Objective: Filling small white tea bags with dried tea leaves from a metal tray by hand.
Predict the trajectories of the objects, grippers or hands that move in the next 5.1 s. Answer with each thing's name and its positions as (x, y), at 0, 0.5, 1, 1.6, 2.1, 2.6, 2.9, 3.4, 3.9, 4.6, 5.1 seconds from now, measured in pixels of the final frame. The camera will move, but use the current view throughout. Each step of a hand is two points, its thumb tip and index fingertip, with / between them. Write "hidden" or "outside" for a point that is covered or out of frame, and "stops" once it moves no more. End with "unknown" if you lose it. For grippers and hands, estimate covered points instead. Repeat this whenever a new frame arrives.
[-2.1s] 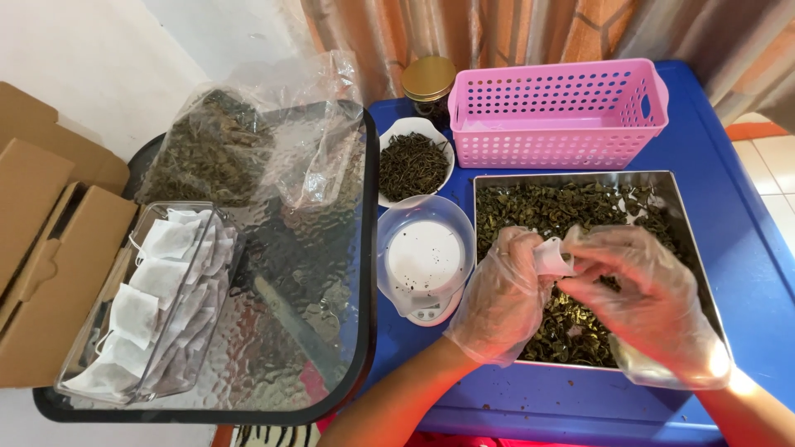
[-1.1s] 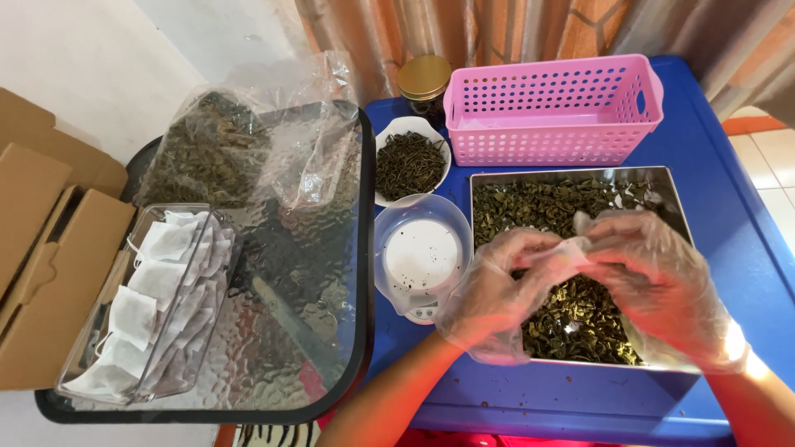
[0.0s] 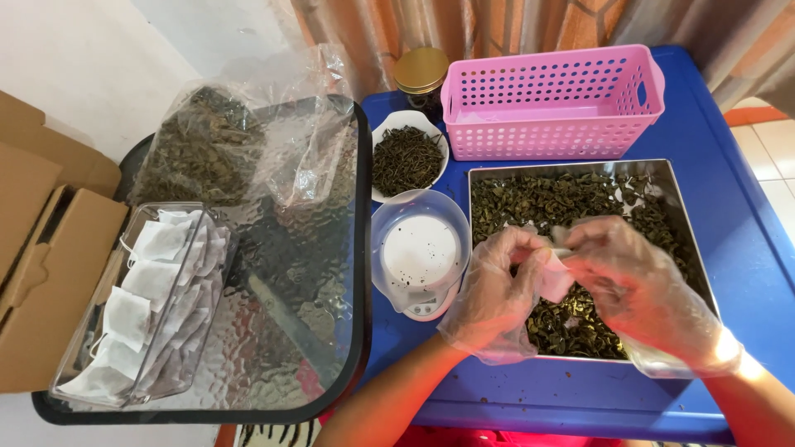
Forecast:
small white tea bag: (555, 276) (570, 267) (567, 250) (562, 248) (553, 250) (552, 256) (543, 251) (549, 257) (557, 266) (555, 260) (560, 267)
pinch of dried tea leaves: hidden hidden hidden hidden hidden hidden hidden (586, 264) (574, 265) (568, 258) hidden
left hand: (544, 254)/(546, 255) (556, 263)/(558, 247) (555, 262)/(551, 254) (562, 265)/(557, 252) (553, 263)/(560, 252) (549, 270)/(552, 251) (540, 265)/(540, 243) (540, 269)/(542, 250) (547, 275)/(548, 260) (550, 272)/(555, 248) (556, 277)/(558, 254)
right hand: (584, 276)/(561, 270) (572, 279)/(560, 261) (570, 264)/(570, 246) (573, 268)/(583, 253) (573, 268)/(567, 245) (601, 255)/(589, 234) (594, 308)/(585, 279) (603, 268)/(594, 255) (585, 278)/(576, 255) (585, 264)/(581, 247) (574, 271)/(576, 260)

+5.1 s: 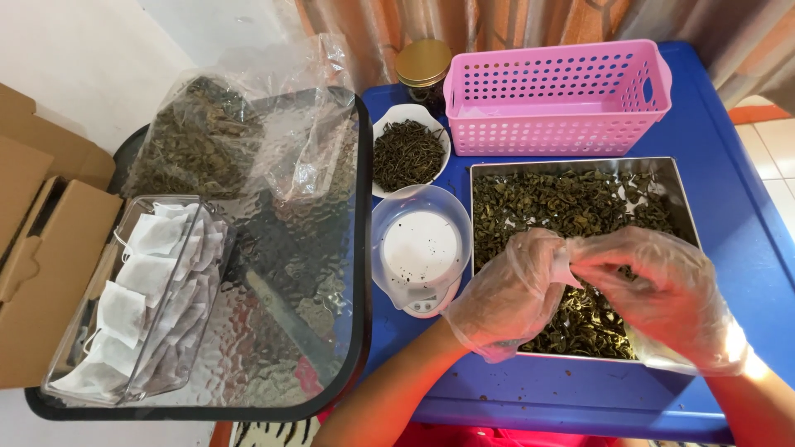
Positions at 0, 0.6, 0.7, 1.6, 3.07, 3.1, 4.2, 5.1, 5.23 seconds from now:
small white tea bag: (563, 267) (562, 265) (561, 266) (567, 251) (571, 244) (572, 244) (566, 249) (567, 275) (570, 277)
left hand: (559, 277)/(561, 253) (558, 274)/(561, 250) (558, 277)/(561, 253) (577, 282)/(570, 245) (567, 270)/(571, 248) (567, 270)/(572, 247) (568, 269)/(576, 249) (559, 257)/(564, 256) (549, 254)/(554, 253)
right hand: (577, 271)/(580, 260) (584, 272)/(573, 259) (588, 274)/(573, 259) (596, 257)/(601, 238) (589, 267)/(595, 249) (590, 266)/(593, 250) (595, 270)/(607, 239) (585, 269)/(579, 251) (588, 265)/(582, 250)

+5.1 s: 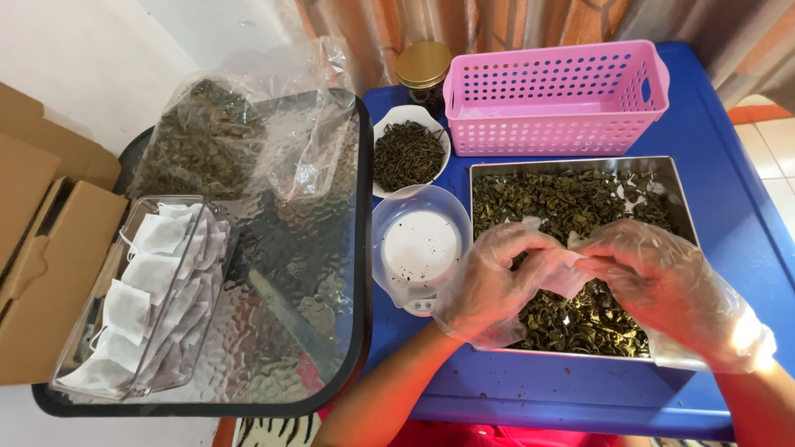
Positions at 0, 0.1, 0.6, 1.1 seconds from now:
left hand: (555, 255)/(560, 254) (546, 253)/(550, 252) (564, 267)/(573, 259) (558, 275)/(563, 281)
right hand: (581, 268)/(576, 250) (585, 263)/(578, 249) (592, 268)/(581, 248) (612, 260)/(579, 259)

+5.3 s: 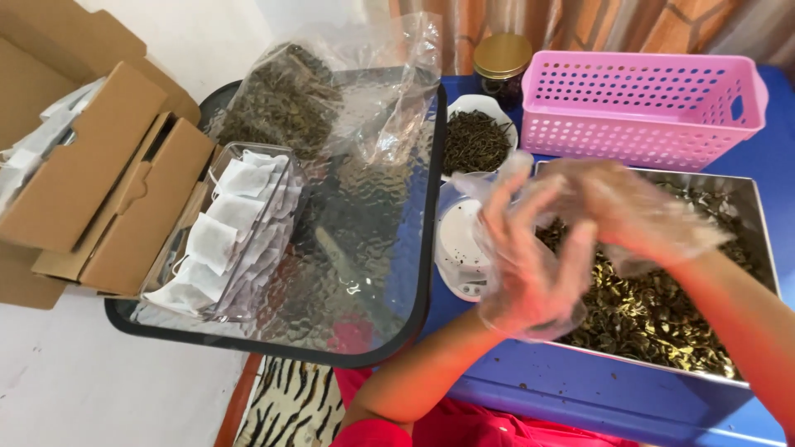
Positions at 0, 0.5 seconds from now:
left hand: (587, 228)/(557, 186) (614, 226)/(614, 217)
right hand: (569, 173)/(569, 181) (632, 230)/(613, 214)

